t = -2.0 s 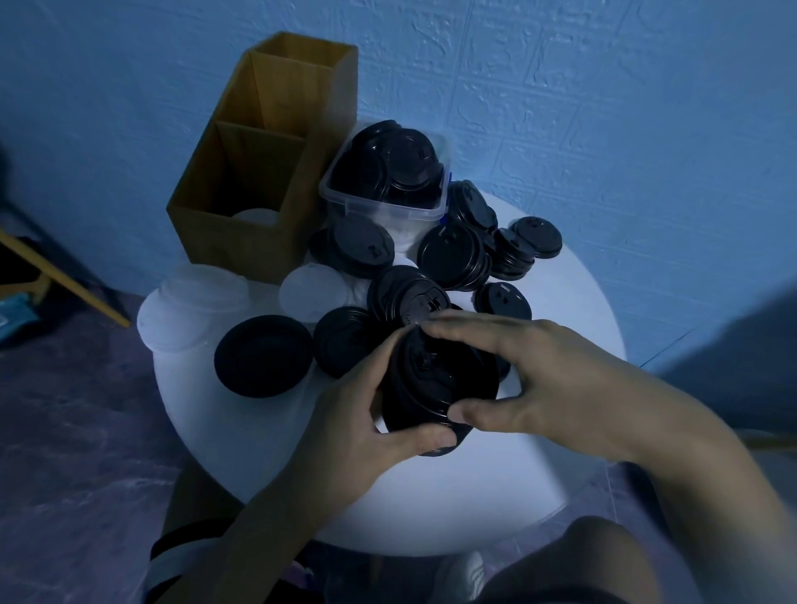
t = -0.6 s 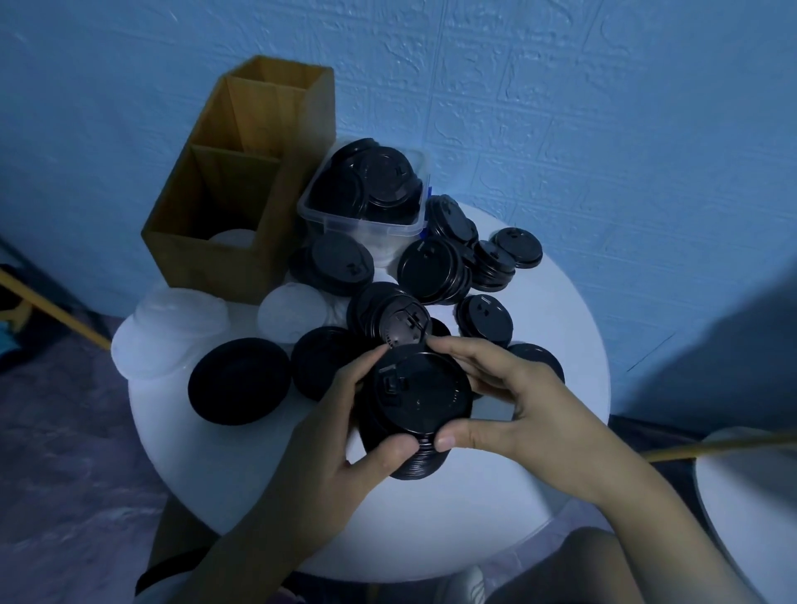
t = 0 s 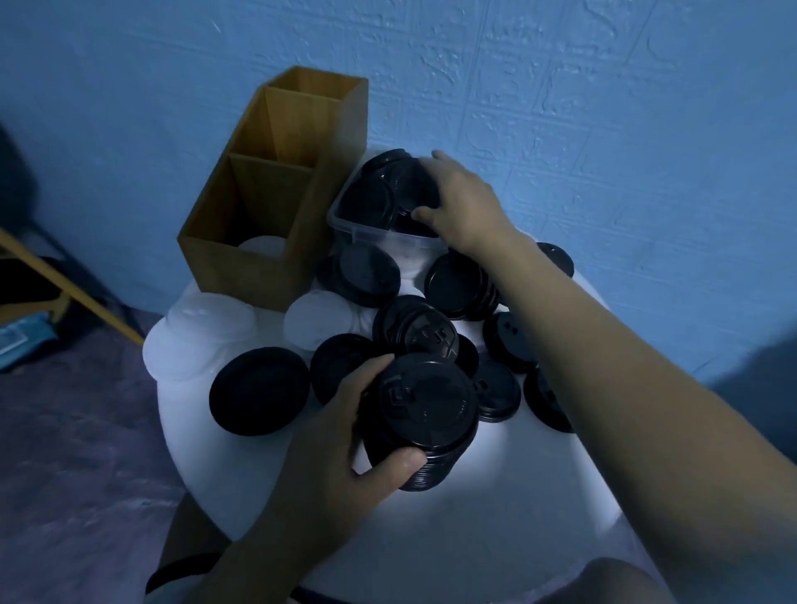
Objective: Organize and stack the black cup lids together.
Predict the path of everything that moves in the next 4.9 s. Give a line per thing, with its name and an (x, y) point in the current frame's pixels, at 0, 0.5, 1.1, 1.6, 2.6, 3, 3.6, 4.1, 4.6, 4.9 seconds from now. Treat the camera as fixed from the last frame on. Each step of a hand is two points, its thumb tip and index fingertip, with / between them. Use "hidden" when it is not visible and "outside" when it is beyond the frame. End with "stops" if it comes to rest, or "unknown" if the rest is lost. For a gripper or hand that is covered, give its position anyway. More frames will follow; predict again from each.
tall stack of black cup lids: (418, 436) (414, 438) (422, 455) (417, 455) (420, 457) (426, 458) (431, 456) stops
black cup lid: (417, 187) (439, 167) (437, 417) (428, 425) (434, 423) (440, 417) stops
left hand: (409, 459)/(397, 364) (412, 456)/(398, 361) (426, 462)/(405, 366) (436, 478)/(416, 367) (432, 479)/(408, 360) (386, 415)/(407, 367) (424, 454)/(410, 358) (424, 468)/(414, 368) stops
right hand: (416, 212)/(418, 159) (432, 193)/(450, 141) (450, 473)/(422, 383) (453, 486)/(416, 380) (441, 492)/(440, 359) (438, 492)/(445, 360) (459, 478)/(453, 367) (468, 276)/(487, 256) (443, 271)/(468, 262) (472, 259)/(483, 253)

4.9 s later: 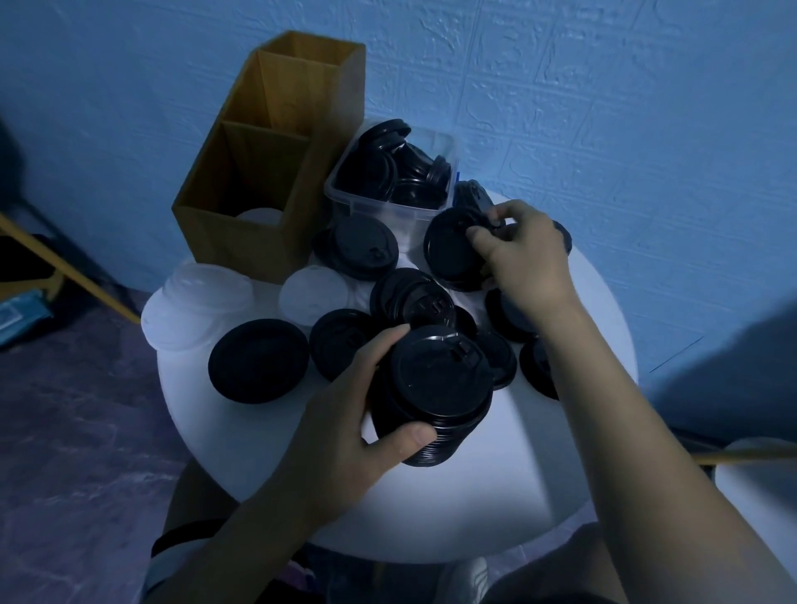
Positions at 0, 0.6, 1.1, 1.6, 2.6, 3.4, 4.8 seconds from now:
tall stack of black cup lids: (430, 415) (430, 414) (424, 417) (431, 433) (418, 430) (422, 414) (407, 443)
black cup lid: (457, 244) (450, 345) (447, 369) (459, 392) (443, 385) (499, 310) (422, 389)
left hand: (423, 427)/(408, 333) (428, 419)/(409, 329) (428, 423)/(406, 333) (445, 461)/(435, 350) (429, 462)/(415, 348) (418, 444)/(411, 342) (396, 411)/(398, 340)
right hand: (471, 229)/(482, 224) (454, 374)/(449, 306) (441, 422)/(430, 316) (461, 451)/(431, 341) (436, 457)/(446, 335) (500, 355)/(498, 267) (430, 445)/(422, 340)

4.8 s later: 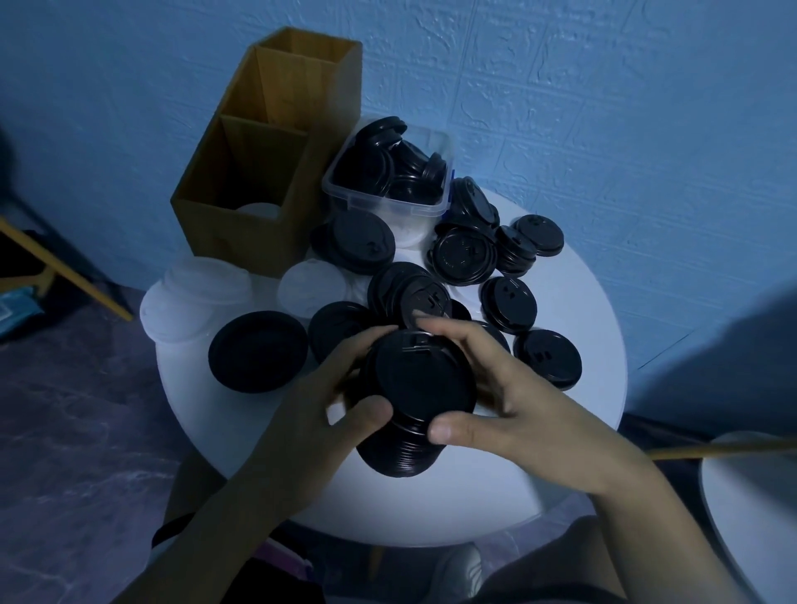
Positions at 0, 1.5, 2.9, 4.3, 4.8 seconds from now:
tall stack of black cup lids: (406, 427) (404, 403) (433, 414) (440, 416) (434, 421)
black cup lid: (421, 375) (414, 360) hidden hidden hidden
black cup lid: (364, 238) (361, 233) (455, 359) (455, 364) (446, 371)
left hand: (396, 395)/(396, 330) (408, 406)/(389, 317) (441, 426)/(431, 327) unknown
right hand: (428, 429)/(420, 329) (346, 248)/(370, 218) (461, 424)/(444, 342) (456, 434)/(466, 329) (452, 427)/(458, 332)

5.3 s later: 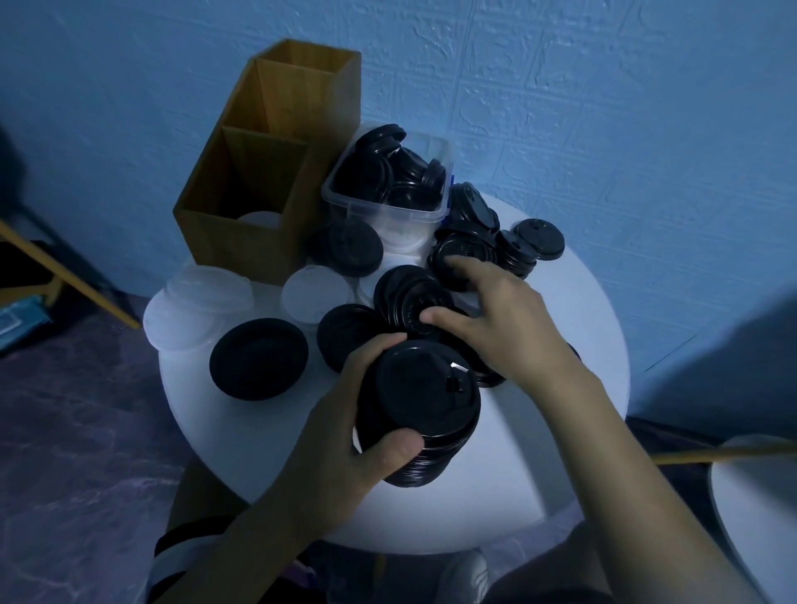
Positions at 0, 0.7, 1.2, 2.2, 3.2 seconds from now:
tall stack of black cup lids: (418, 431) (419, 431) (417, 429) (447, 424) (439, 425)
small black cup lid: (428, 306) (474, 306) (470, 308) (461, 314) (461, 314)
black cup lid: (406, 294) (406, 294) (394, 288) (473, 375) (459, 379)
left hand: (428, 424)/(408, 335) (422, 429)/(406, 339) (421, 429)/(405, 336) (468, 428)/(445, 334) (464, 445)/(448, 341)
right hand: (424, 312)/(442, 263) (465, 287)/(469, 265) (394, 315)/(408, 255) (487, 432)/(466, 332) (457, 439)/(440, 325)

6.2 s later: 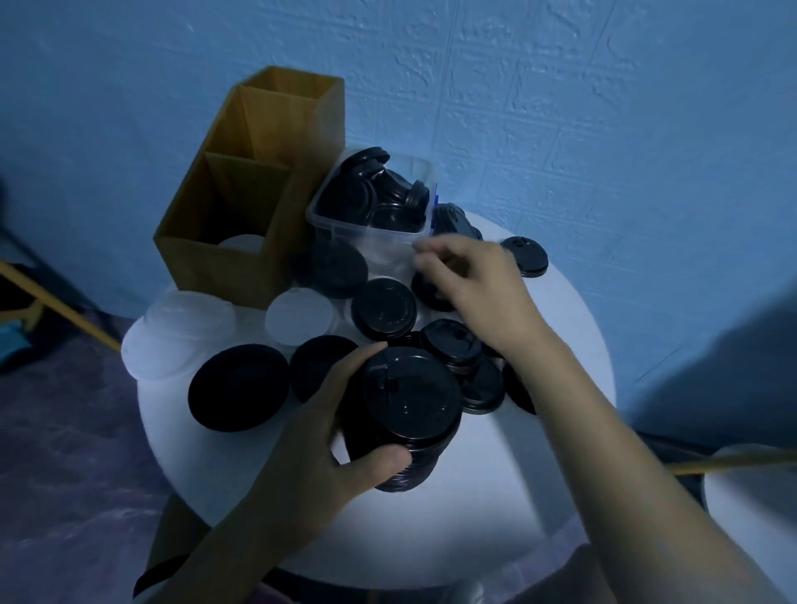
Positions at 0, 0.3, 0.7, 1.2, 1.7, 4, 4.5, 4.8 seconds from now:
tall stack of black cup lids: (401, 436) (393, 432) (396, 433) (416, 433) (413, 437) (421, 442) (424, 437) (426, 433)
black cup lid: (347, 199) (349, 196) (371, 183) (438, 374) (428, 392) (433, 397) (435, 390) (437, 386)
left hand: outside/(314, 519) (359, 465)/(345, 353) (402, 450)/(386, 347) (420, 450)/(409, 350) (427, 455)/(411, 350) unknown
right hand: (417, 256)/(412, 248) (350, 190)/(371, 199) (394, 177)/(401, 181) (470, 346)/(438, 332) (422, 442)/(424, 341) (428, 455)/(444, 348) (468, 232)/(482, 221) (442, 223)/(464, 203)

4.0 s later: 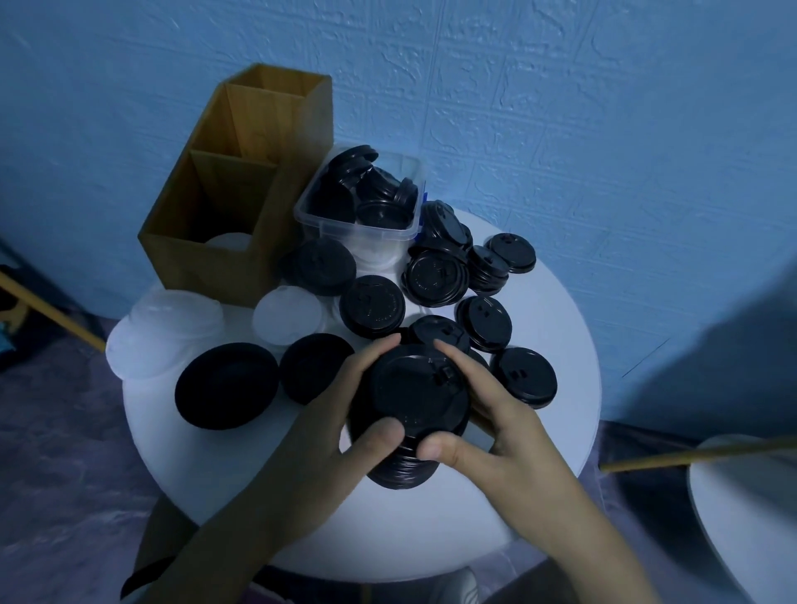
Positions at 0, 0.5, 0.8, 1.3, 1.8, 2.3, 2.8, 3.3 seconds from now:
black cup lid: (447, 223) (447, 223) (443, 223) (428, 334) (429, 383) (405, 388) (414, 380) (419, 388)
right hand: (412, 448)/(429, 343) (454, 228)/(469, 218) (429, 219)/(452, 200) (444, 375)/(418, 304) (432, 440)/(405, 350) (414, 445)/(385, 348) (405, 454)/(420, 335) (408, 448)/(439, 348)

